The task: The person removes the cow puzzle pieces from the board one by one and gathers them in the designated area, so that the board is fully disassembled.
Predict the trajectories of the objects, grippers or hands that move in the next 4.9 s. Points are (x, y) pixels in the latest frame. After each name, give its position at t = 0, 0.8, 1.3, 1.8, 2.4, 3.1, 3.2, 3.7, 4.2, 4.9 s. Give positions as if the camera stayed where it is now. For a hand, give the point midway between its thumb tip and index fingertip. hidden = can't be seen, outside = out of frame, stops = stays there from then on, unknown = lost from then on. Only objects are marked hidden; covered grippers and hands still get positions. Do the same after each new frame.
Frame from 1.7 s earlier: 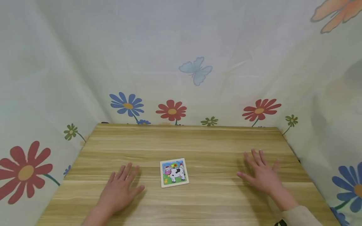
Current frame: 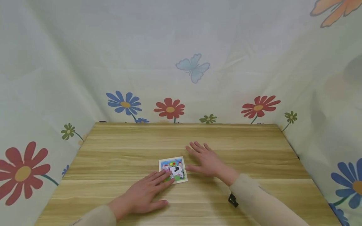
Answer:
right hand: (183, 155) (167, 158) (165, 159) (163, 160) (163, 160) (162, 159) (162, 159) (161, 159) stops

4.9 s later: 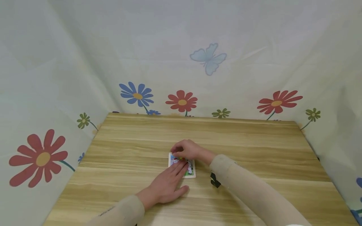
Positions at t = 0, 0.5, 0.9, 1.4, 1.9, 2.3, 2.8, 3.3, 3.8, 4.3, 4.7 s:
blue puzzle piece with cow's head: (174, 158) (174, 157) (174, 157) (174, 158) (177, 154) (191, 148) (205, 147) (212, 148) (214, 150) stops
right hand: (169, 152) (169, 151) (169, 151) (168, 152) (171, 149) (186, 141) (200, 139) (206, 141) (208, 144) (208, 142) (199, 143)

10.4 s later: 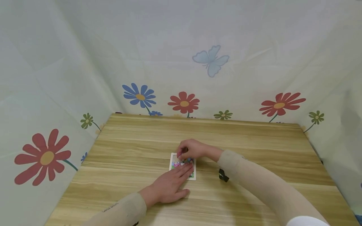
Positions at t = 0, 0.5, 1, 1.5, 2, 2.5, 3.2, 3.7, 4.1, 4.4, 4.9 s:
blue puzzle piece with yellow patch: (180, 157) (188, 154) (206, 152) (223, 153) (228, 153) (228, 154) (227, 153) (228, 153) (228, 155) hidden hidden
right hand: (176, 156) (183, 153) (200, 149) (216, 149) (220, 150) (219, 151) (222, 151) (222, 152) (215, 150) (205, 150) (190, 153)

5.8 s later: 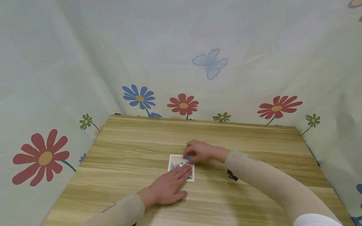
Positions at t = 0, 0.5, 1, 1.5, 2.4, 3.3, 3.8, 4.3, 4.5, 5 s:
blue puzzle piece with cow's tail: (189, 159) (188, 159) (188, 160) (189, 161) (189, 160) (190, 158) (189, 158) (190, 160) (191, 159) (202, 153)
right hand: (183, 159) (183, 159) (184, 158) (184, 160) (184, 160) (183, 159) (183, 159) (185, 158) (186, 157) (197, 151)

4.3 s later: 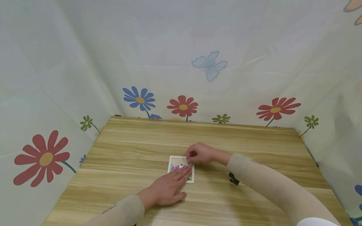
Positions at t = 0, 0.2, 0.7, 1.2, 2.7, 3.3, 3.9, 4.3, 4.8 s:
blue puzzle piece with cow's tail: (189, 161) (191, 160) (202, 154) (215, 152) (239, 158) (239, 158) (240, 158) (240, 158) hidden
right hand: (185, 160) (186, 158) (196, 152) (210, 150) (231, 154) (230, 154) (227, 151) (208, 150) (186, 152)

